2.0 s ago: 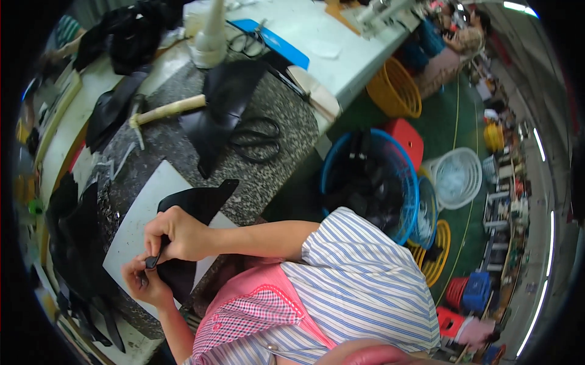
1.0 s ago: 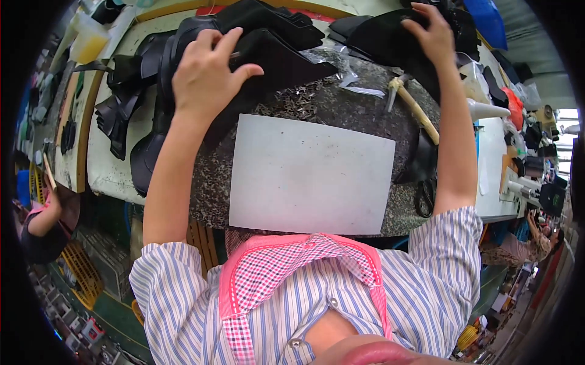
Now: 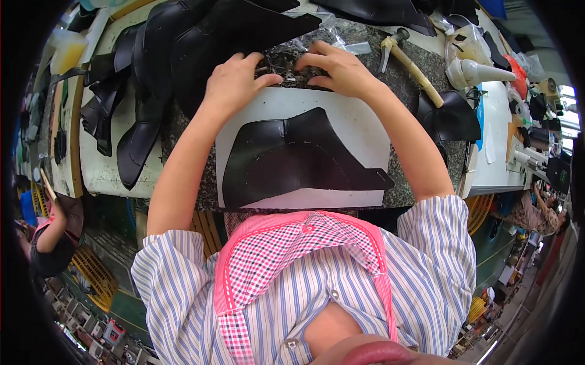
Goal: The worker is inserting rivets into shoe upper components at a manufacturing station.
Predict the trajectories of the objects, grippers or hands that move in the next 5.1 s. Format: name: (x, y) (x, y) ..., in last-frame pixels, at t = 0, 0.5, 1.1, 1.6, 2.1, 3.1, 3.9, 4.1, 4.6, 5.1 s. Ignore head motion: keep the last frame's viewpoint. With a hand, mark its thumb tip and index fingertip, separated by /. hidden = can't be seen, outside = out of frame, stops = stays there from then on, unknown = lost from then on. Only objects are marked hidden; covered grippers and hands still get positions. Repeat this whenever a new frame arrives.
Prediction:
black leather shoe upper: (292, 160) (292, 160) (292, 160) (292, 160) (292, 160) (287, 182) (295, 186) (298, 172) (305, 159) (341, 65)
thin metal punch rod: (262, 68) (295, 64) (296, 69) (298, 88) (288, 100) (229, 161) (249, 195) (256, 215) hidden hidden
small metal rivet: hidden (319, 71) (327, 74) (338, 108) (334, 130) (272, 164) (278, 173) hidden hidden hidden
left hand: (277, 81)/(262, 61) (303, 73)/(299, 57) (322, 80)/(316, 77) (333, 107)/(325, 107) (328, 124)/(333, 115) (270, 176)/(267, 159) (274, 180)/(272, 172) (269, 176)/(272, 174) (285, 162)/(278, 159) (270, 81)/(248, 47)
right hand: (314, 80)/(300, 66) (328, 74)/(325, 66) (336, 76)/(336, 74) (341, 119)/(345, 106) (337, 132)/(344, 124) (278, 167)/(282, 160) (289, 176)/(288, 162) (294, 177)/(298, 171) (298, 170)/(308, 159) (367, 36)/(377, 26)

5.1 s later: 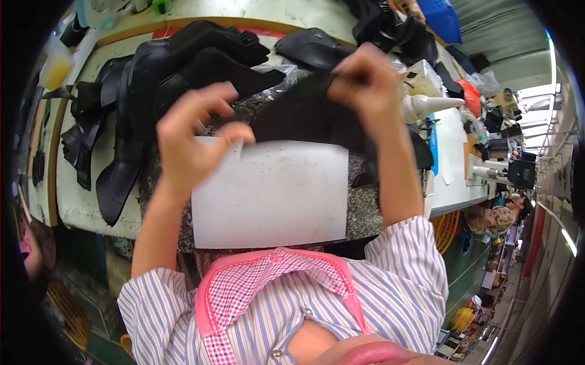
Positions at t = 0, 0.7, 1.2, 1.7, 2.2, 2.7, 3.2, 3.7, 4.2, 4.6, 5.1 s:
black leather shoe upper: (306, 114) (340, 55) stops
black leather shoe upper: (201, 82) (180, 108) (271, 183) (275, 188) (275, 188) (275, 188) (256, 176) (256, 190) (263, 189) (267, 192) (273, 195)
thin metal punch rod: hidden hidden hidden hidden (245, 126) (260, 141) (234, 158) (216, 170) (214, 191) (230, 205) (234, 210)
small metal rivet: hidden hidden (279, 103) (283, 112) (280, 138) (283, 162) (293, 213) (255, 179) (250, 187) stops
left hand: (247, 130)/(230, 97) (178, 73)/(171, 33) (268, 150)/(262, 125) (278, 120)/(274, 119) (277, 140)/(277, 142) (285, 155)/(288, 150) (232, 167)/(223, 144) (244, 187)/(235, 163) (254, 200)/(246, 181) (253, 196)/(246, 183) (249, 190)/(251, 180)
right hand: (330, 88)/(339, 79) (276, 116)/(281, 107) (284, 105)/(286, 99) (286, 115)/(287, 111) (283, 147)/(287, 136) (287, 163)/(293, 155) (301, 208)/(298, 204) (262, 176)/(252, 167) (255, 190)/(257, 184) (258, 191)/(261, 178) (258, 194)/(257, 175)

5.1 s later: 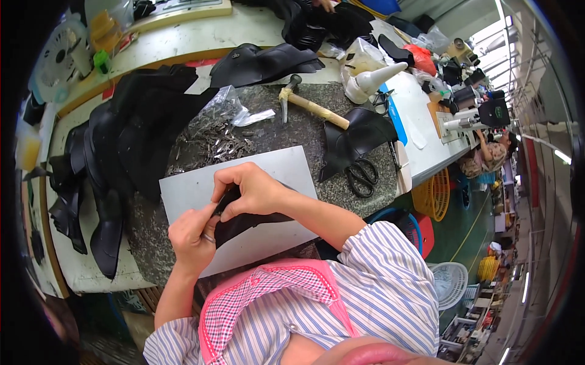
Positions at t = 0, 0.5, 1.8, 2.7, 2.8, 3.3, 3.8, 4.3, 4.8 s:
black leather shoe upper: (242, 214) (233, 219) (246, 224) (258, 215) (260, 213) (259, 207) (257, 212) (260, 189) (259, 193)
thin metal punch rod: (208, 238) (183, 219) hidden (213, 230) (212, 230) (212, 215) (210, 204) (243, 222) (241, 223)
small metal rivet: (217, 211) (215, 210) hidden hidden hidden hidden (236, 195) hidden hidden
left hand: (217, 217)/(215, 207) (214, 215)/(211, 207) (233, 222)/(231, 211) (223, 209)/(225, 211) (225, 210)/(224, 213) (235, 203)/(226, 206) (233, 199)/(223, 201) (237, 196)/(237, 194) (237, 200)/(235, 199)
right hand: (226, 218)/(219, 201) (224, 216)/(223, 194) (243, 217)/(245, 204) (245, 210)/(251, 203) (248, 214)/(255, 207) (250, 207)/(255, 193) (245, 203)/(249, 190) (261, 185)/(257, 179) (259, 195)/(262, 186)

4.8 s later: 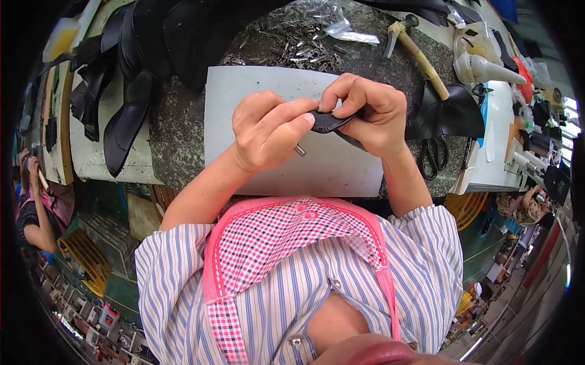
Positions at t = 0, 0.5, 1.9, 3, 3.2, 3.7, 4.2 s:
black leather shoe upper: (336, 123) (327, 124) outside stops
thin metal punch rod: (299, 150) (291, 123) (226, 34) (205, 21) (205, 32) (239, 63) (247, 83)
left hand: (305, 119)/(305, 118) (307, 114)/(306, 112) (244, 20)/(236, 5) (219, 11)/outside (218, 19)/(209, 2) (249, 42)/(246, 29) (260, 61)/(260, 52)

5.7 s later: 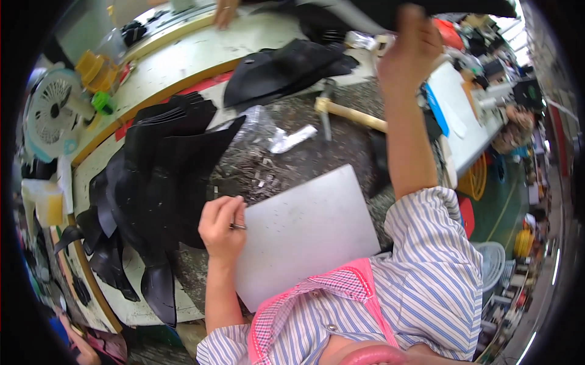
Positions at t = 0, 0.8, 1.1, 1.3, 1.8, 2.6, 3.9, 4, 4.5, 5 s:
black leather shoe upper: (402, 13) (417, 150) hidden hidden hidden (411, 138) stops
black leather shoe upper: (183, 173) (183, 173) (183, 173) (183, 173) (183, 173) (188, 203) (303, 254) stops
thin metal punch rod: (238, 226) (222, 212) (225, 214) (230, 212) (230, 220) (152, 209) (247, 203) (248, 199) (245, 248) (261, 263)
small metal rivet: hidden hidden hidden hidden hidden hidden (262, 170) (261, 172) (284, 239) (297, 264)
left hand: (242, 205)/(240, 200) (230, 196)/(227, 192) (231, 196)/(227, 192) (236, 196)/(233, 192) (242, 200)/(237, 195) (169, 194)/(134, 183) (272, 196)/(259, 186) (273, 194)/(261, 184) (278, 240)/(280, 239) (292, 264)/(296, 248)
right hand: (396, 14)/(399, 20) (426, 153)/(424, 132) (349, 63)/(368, 27) (318, 55)/(339, 34) (311, 23)/outside (190, 139)/(180, 107) (267, 170)/(267, 163) (266, 173)/(265, 166) (292, 236)/(292, 233) (303, 265)/(306, 260)

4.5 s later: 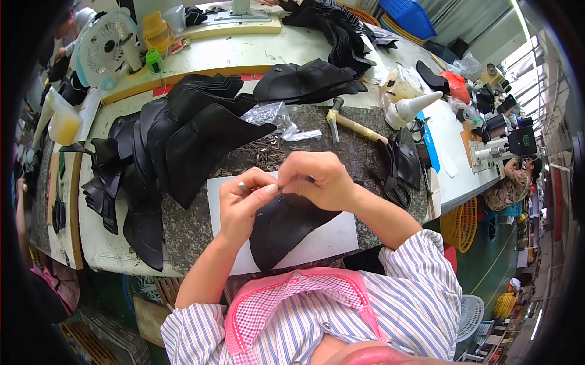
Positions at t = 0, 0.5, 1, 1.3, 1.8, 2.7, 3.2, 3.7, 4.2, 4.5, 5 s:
black leather shoe upper: (288, 224) (288, 224) (288, 224) (287, 210) (289, 206) (289, 207) (298, 237) (290, 233) (286, 240) (280, 233) (282, 223)
thin metal punch rod: (244, 188) (252, 211) (249, 219) (256, 222) (241, 226) (252, 239) (260, 255) (268, 252) (261, 252) (259, 251) (252, 239)
small metal rivet: (279, 189) (283, 219) (283, 226) (278, 217) (281, 224) (277, 226) (283, 238) hidden hidden hidden hidden
left hand: (274, 189)/(276, 190) (279, 216)/(286, 207) (277, 221)/(276, 215) (265, 230)/(253, 199) (273, 231)/(268, 217) (278, 236)/(271, 225) (279, 243)/(279, 234) (266, 238)/(269, 231) (270, 239)/(270, 237) (266, 232)/(267, 231) (267, 221)/(263, 220)
right hand: (286, 189)/(287, 183) (288, 219)/(292, 214) (286, 226)/(289, 220) (284, 213)/(274, 211) (287, 226)/(279, 217) (281, 228)/(284, 221) (290, 237)/(290, 222) (285, 231)/(290, 224) (297, 238)/(300, 233) (292, 232)/(293, 224) (284, 220)/(284, 212)

